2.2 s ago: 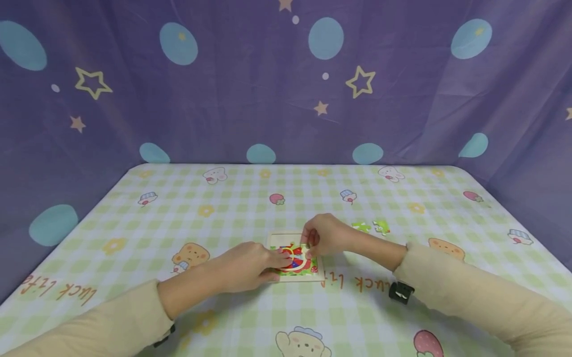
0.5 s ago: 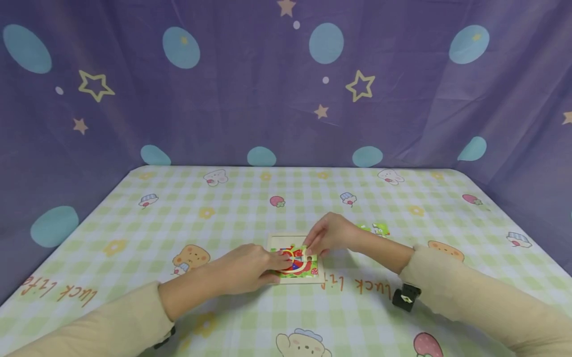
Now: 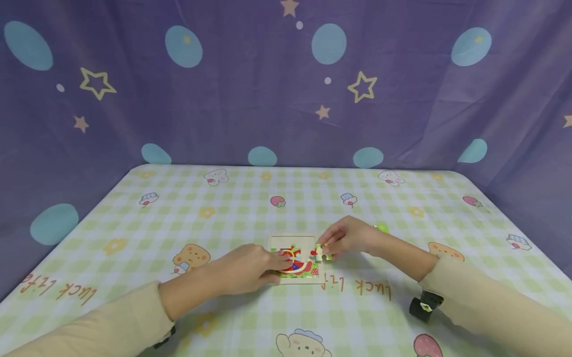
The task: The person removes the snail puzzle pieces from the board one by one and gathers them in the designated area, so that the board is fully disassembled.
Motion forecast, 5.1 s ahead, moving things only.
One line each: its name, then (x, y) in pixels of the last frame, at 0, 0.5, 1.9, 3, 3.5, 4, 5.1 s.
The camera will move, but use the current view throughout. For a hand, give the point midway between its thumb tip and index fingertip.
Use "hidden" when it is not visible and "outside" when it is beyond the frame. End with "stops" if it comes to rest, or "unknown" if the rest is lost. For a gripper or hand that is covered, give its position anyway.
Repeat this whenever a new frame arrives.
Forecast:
green jigsaw edge piece with red and white patch: (321, 254) (354, 246) (388, 248) hidden hidden hidden hidden
right hand: (315, 250) (346, 244) (384, 246) (312, 243) (291, 251) stops

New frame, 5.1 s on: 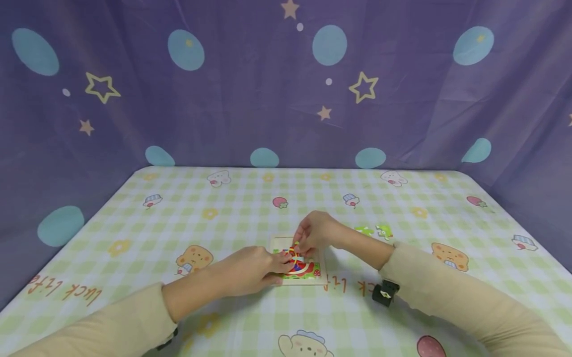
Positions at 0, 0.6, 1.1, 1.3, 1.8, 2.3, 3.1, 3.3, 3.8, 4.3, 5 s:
red and yellow snail shell jigsaw piece: (297, 252) (312, 242) (325, 245) (336, 249) (362, 249) (367, 248) (370, 251) stops
left hand: (282, 274) (282, 275) (281, 275) (281, 274) (281, 275) (281, 275) (273, 278) stops
right hand: (291, 249) (306, 235) (320, 238) (329, 240) (354, 243) (359, 244) (348, 232) (338, 233) (310, 237) (282, 253) (277, 252)

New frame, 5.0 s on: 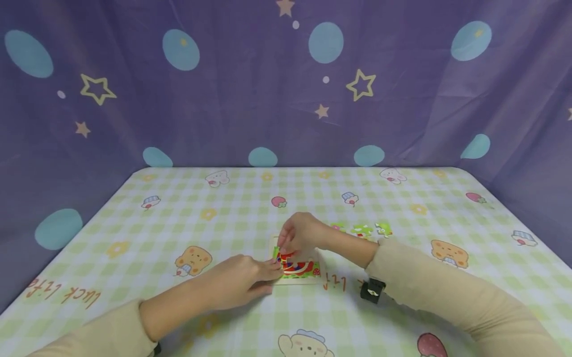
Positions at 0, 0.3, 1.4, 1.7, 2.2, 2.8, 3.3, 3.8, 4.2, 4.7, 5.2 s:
green and red snail face jigsaw piece: (283, 254) (291, 245) (330, 247) (342, 247) (347, 250) stops
left hand: (272, 281) (273, 282) (272, 282) (273, 282) (275, 282) (281, 267) (279, 262) (279, 268) (276, 267) (277, 268) (280, 265)
right hand: (276, 251) (283, 243) (321, 244) (333, 245) (339, 243) (326, 246) (312, 259) (306, 263) stops

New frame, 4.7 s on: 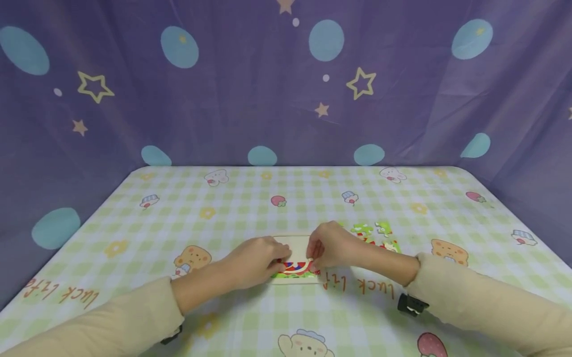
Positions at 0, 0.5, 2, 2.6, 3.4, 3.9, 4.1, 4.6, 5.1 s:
jigsaw corner piece with snail tail and flower: (313, 269) (313, 266) (383, 263) (399, 264) (397, 269) stops
left hand: (276, 268) (280, 264) (277, 265) (275, 271) (276, 283) (271, 286) stops
right hand: (306, 264) (305, 262) (373, 259) (388, 259) (345, 238) (305, 248) (295, 258) (289, 268) (287, 266)

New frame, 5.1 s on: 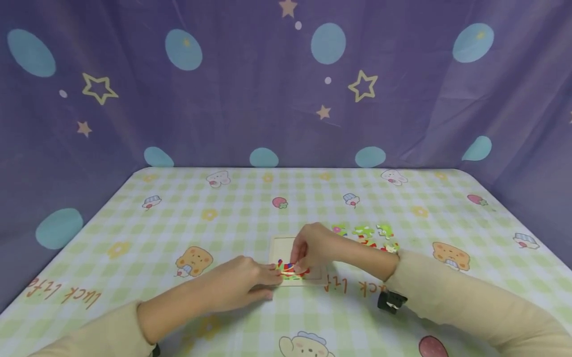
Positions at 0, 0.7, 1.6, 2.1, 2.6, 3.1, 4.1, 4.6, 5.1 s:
red, blue and white snail body jigsaw piece: (296, 270) (296, 271) (322, 270) (355, 266) (375, 268) stops
right hand: (289, 268) (287, 268) (313, 266) (346, 263) (365, 266) (366, 254) (320, 251) (299, 262) (277, 272)

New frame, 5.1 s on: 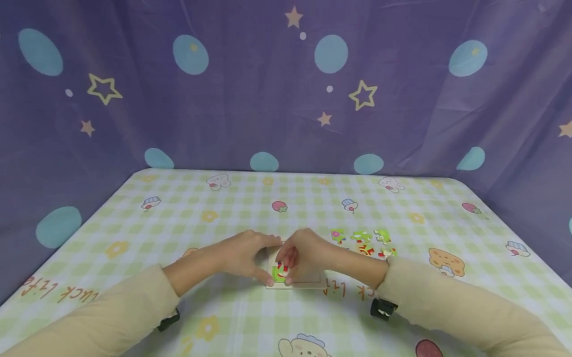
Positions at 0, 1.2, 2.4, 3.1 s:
green jigsaw corner piece with red tabs: (281, 273) (280, 272) (308, 269) (345, 272)
right hand: (277, 274) (277, 272) (301, 264) (334, 267)

